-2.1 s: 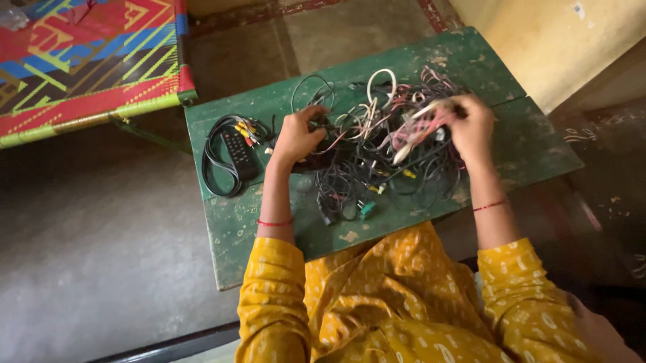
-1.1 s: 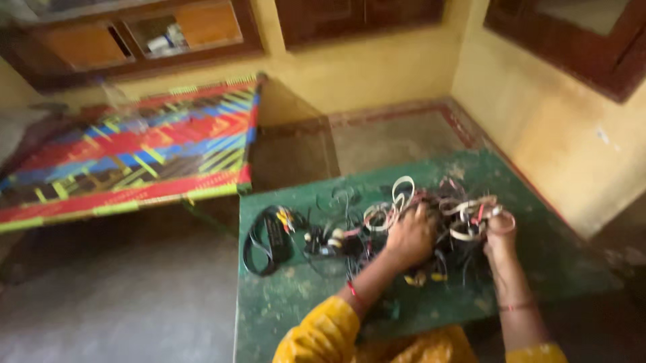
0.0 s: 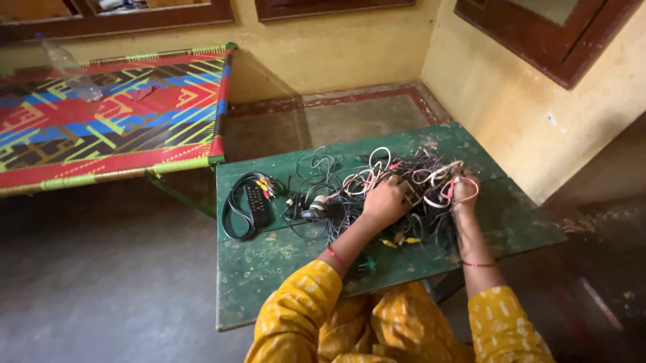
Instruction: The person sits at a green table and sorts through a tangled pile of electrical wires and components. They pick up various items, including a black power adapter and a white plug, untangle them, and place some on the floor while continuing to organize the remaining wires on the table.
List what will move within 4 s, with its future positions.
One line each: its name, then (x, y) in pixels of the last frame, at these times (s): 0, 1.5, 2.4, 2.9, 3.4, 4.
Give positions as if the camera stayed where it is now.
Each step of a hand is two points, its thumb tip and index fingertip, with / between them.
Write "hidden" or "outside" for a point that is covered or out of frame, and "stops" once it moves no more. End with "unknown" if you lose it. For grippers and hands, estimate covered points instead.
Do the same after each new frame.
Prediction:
tangled pile of wires: (409, 198) (419, 195) (401, 195) (400, 190) (412, 176) (404, 189)
left hand: (411, 201)/(407, 190) (413, 204)/(409, 193) (380, 183)/(382, 179) (382, 190)/(385, 182) (390, 190)/(401, 178) (397, 196)/(394, 193)
right hand: (455, 159)/(453, 172) (488, 172)/(510, 184) (397, 180)/(392, 160) (407, 171)/(410, 161) (428, 146)/(429, 144) (409, 158)/(404, 156)

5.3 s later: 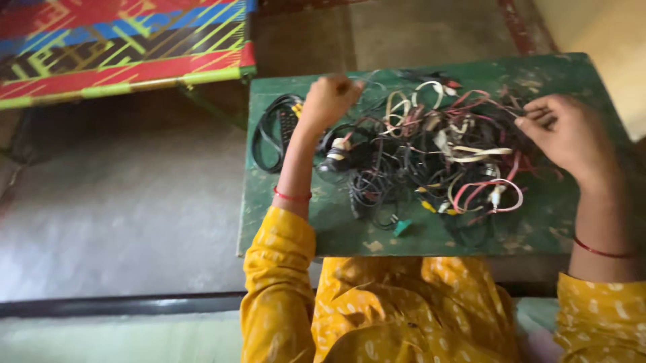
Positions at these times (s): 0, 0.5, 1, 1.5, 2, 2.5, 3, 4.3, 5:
tangled pile of wires: (439, 151) (452, 153) (452, 153) (440, 163) (436, 153) (442, 149) (431, 151) (424, 156) (426, 148)
round black adapter with white end: (337, 155) (336, 154) (346, 144) (361, 121) (318, 75) (330, 95) (351, 107) (366, 102) (375, 110)
left hand: (366, 89)/(356, 94) (366, 122)/(361, 118) (363, 99)/(381, 94) (358, 118)/(391, 108) (274, 62)/(314, 44) (299, 84)/(336, 75) (330, 84)/(364, 92) (383, 110)/(386, 87) (390, 115)/(393, 105)
right hand: (518, 124)/(530, 115) (362, 182)/(349, 154) (363, 146)/(363, 134) (411, 121)/(413, 102) (462, 91)/(463, 97) (438, 47)/(431, 47) (430, 88)/(428, 77) (419, 112)/(419, 102) (470, 75)/(476, 64)

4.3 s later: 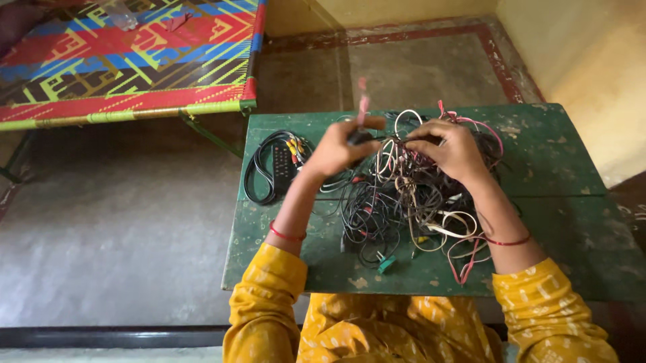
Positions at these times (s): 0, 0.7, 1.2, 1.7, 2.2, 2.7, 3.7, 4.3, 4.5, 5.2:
tangled pile of wires: (416, 187) (418, 179) (413, 184) (414, 183) (397, 168) (389, 174) (408, 174) (406, 168) (405, 170) (417, 164)
round black adapter with white end: (361, 137) (369, 144) (364, 138) (372, 140) (300, 117) (331, 117) (324, 179) (305, 201) (314, 218) (314, 218)
left hand: (377, 144)/(380, 124) (384, 148)/(387, 140) (379, 139)/(382, 136) (387, 142)/(390, 136) (281, 103)/(300, 92) (348, 116)/(339, 112) (355, 161)/(344, 158) (337, 187)/(316, 166) (368, 178)/(343, 164) (419, 85)/(408, 79)
right hand: (410, 146)/(410, 137) (455, 115)/(460, 106) (404, 143)/(408, 133) (432, 121)/(438, 113) (467, 142)/(461, 139) (396, 171)/(403, 157) (472, 110)/(452, 119) (455, 113)/(439, 120) (456, 110)/(438, 120) (492, 109)/(486, 110)

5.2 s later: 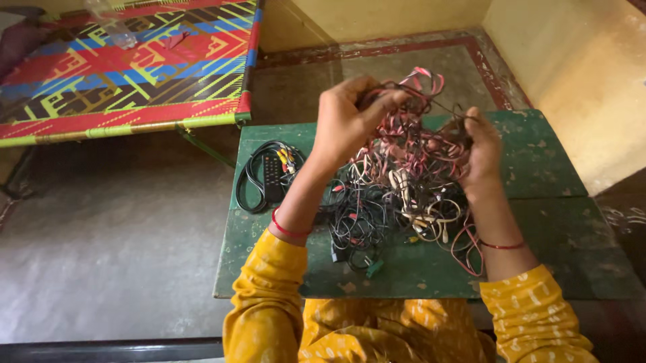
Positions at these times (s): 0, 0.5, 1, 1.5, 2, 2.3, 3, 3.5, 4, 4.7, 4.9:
tangled pile of wires: (404, 171) (377, 174) (377, 175) (370, 176) (380, 175) (386, 186) (386, 199) (383, 183) (378, 186) stops
left hand: (398, 96)/(388, 91) (334, 88)/(341, 81) (342, 87)/(356, 92) (320, 80)/(323, 90) (327, 126)/(319, 102) (330, 123)/(339, 107) (368, 149)/(371, 143) (319, 112)/(319, 107) (306, 95)/(309, 95) (315, 123)/(307, 124) (309, 118)/(304, 121)
right hand: (474, 117)/(469, 118) (469, 136)/(456, 129) (399, 165)/(407, 154) (410, 156)/(406, 149) (464, 115)/(454, 107) (406, 115)/(412, 124) (452, 116)/(448, 120) (533, 64)/(521, 72) (487, 98)/(474, 93) (552, 55)/(551, 64) (573, 58)/(575, 63)

